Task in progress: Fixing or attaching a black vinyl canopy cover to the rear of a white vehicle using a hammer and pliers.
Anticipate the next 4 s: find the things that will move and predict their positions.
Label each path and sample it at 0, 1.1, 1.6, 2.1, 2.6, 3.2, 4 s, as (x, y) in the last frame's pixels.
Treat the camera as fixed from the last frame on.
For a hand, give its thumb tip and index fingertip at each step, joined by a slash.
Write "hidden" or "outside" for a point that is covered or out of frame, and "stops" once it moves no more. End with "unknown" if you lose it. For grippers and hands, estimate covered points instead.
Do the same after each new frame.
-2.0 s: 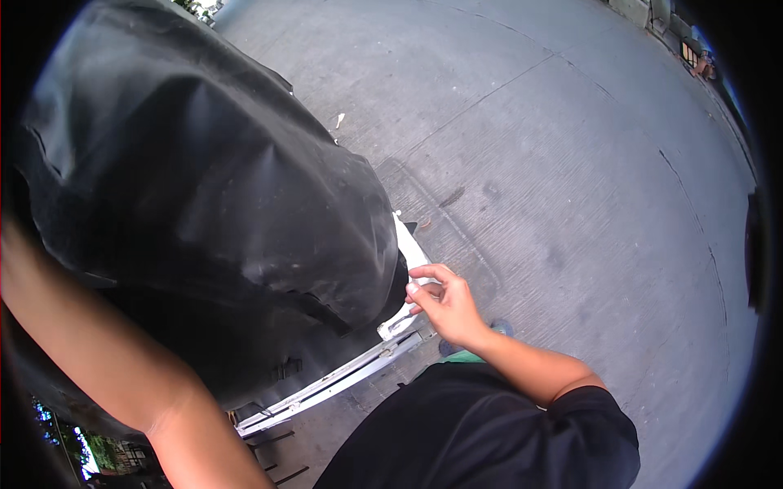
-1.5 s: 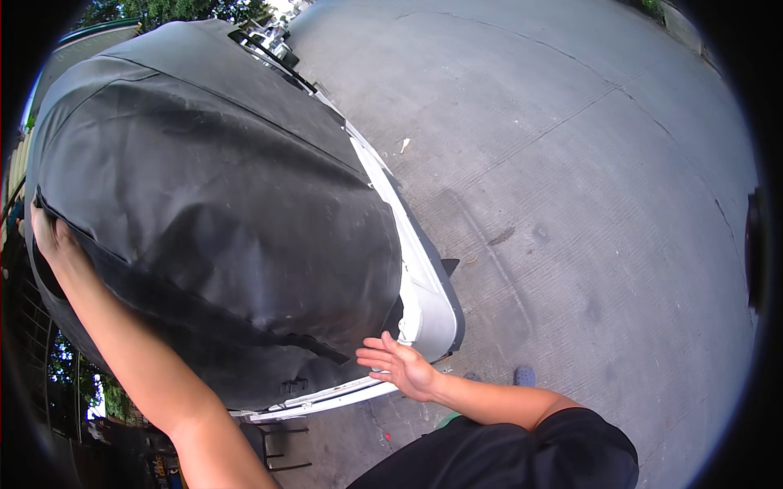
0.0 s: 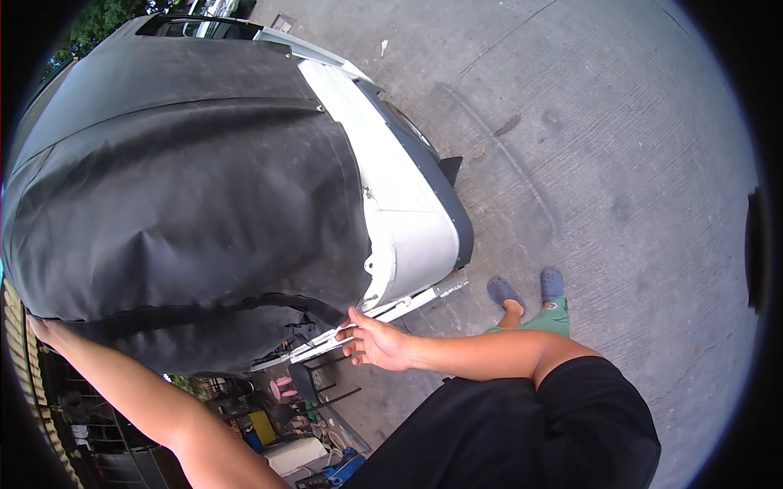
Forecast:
black vinyl canopy cover: (190, 202) (220, 178) (235, 170) (265, 148) (273, 134) (266, 141) (254, 149)
left hand: (52, 282)/(62, 259) (90, 266)/(110, 241) (128, 263)/(155, 237) (227, 217)/(248, 209) (283, 219)/(296, 217) (321, 246)/(331, 241) (339, 250)/(338, 249)
right hand: (351, 307)/(342, 328) (400, 314)/(408, 328) (364, 198)/(378, 233) (359, 221)/(382, 246) (353, 199)/(383, 230) (370, 207)/(399, 223) (374, 205)/(399, 215)

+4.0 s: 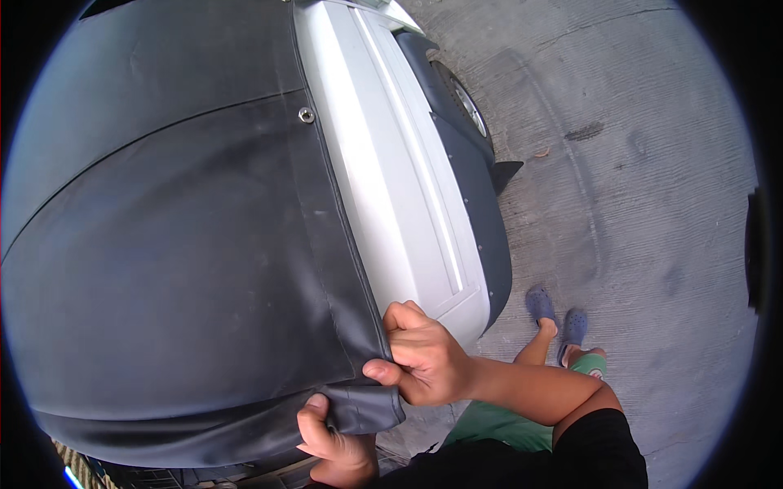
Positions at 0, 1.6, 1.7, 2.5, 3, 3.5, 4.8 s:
black vinyl canopy cover: (184, 232) (223, 302) (224, 303) (228, 326) (236, 334) (269, 336) (200, 288)
left hand: (312, 398)/(315, 373) (308, 401)/(280, 388) (307, 399)/(278, 386) (319, 420)/(326, 406) (347, 422)/(352, 391) (369, 386)/(376, 387) (385, 385)/(387, 373)
right hand: (361, 372)/(399, 370) (336, 310)/(377, 320) (334, 311)/(381, 314) (403, 255)/(431, 278) (409, 396)/(417, 387) (386, 373)/(409, 370) (394, 348)/(425, 351)

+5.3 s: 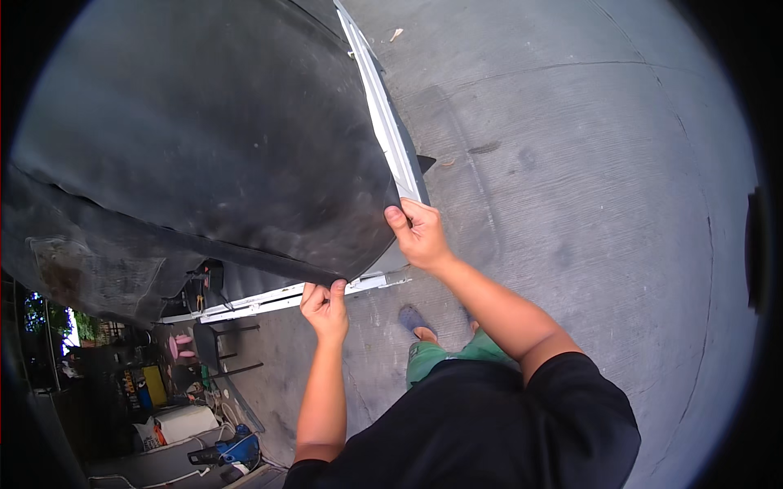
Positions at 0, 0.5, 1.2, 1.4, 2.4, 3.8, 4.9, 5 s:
black vinyl canopy cover: (202, 153) (199, 166) (104, 157) (76, 174) (23, 297) hidden (98, 105) (98, 101)
left hand: (342, 279)/(335, 293) (340, 283)/(322, 265) (337, 236)/(296, 173) (72, 172)/(86, 137) unknown
right hand: (385, 207)/(405, 222) (387, 210)/(405, 227) (456, 200)/(444, 197) (414, 225)/(416, 219) unknown

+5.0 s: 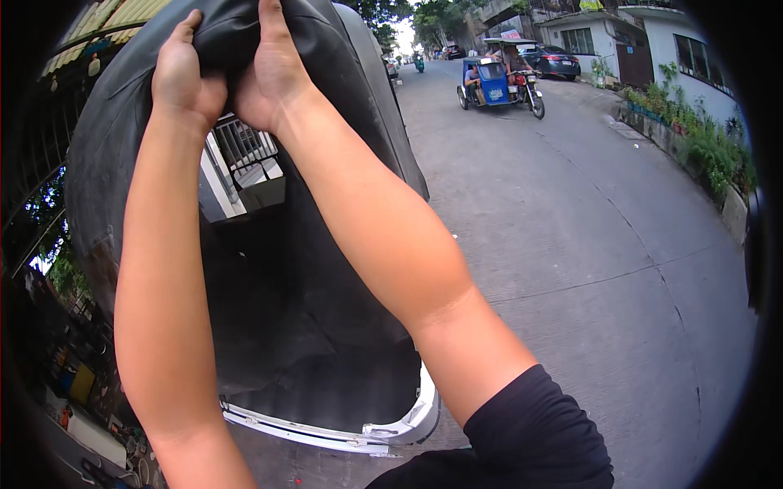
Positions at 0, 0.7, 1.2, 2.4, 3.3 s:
black vinyl canopy cover: (300, 220) (132, 185) (137, 185) (140, 203) (303, 189)
left hand: (192, 16)/(220, 7) (217, 9)/(250, 4) (220, 13)/(240, 7) (224, 26)/(246, 33) (145, 52)/(160, 42)
right hand: outside/(196, 25) outside (261, 6)/outside (254, 19)/(247, 23) (355, 367)/(382, 351)

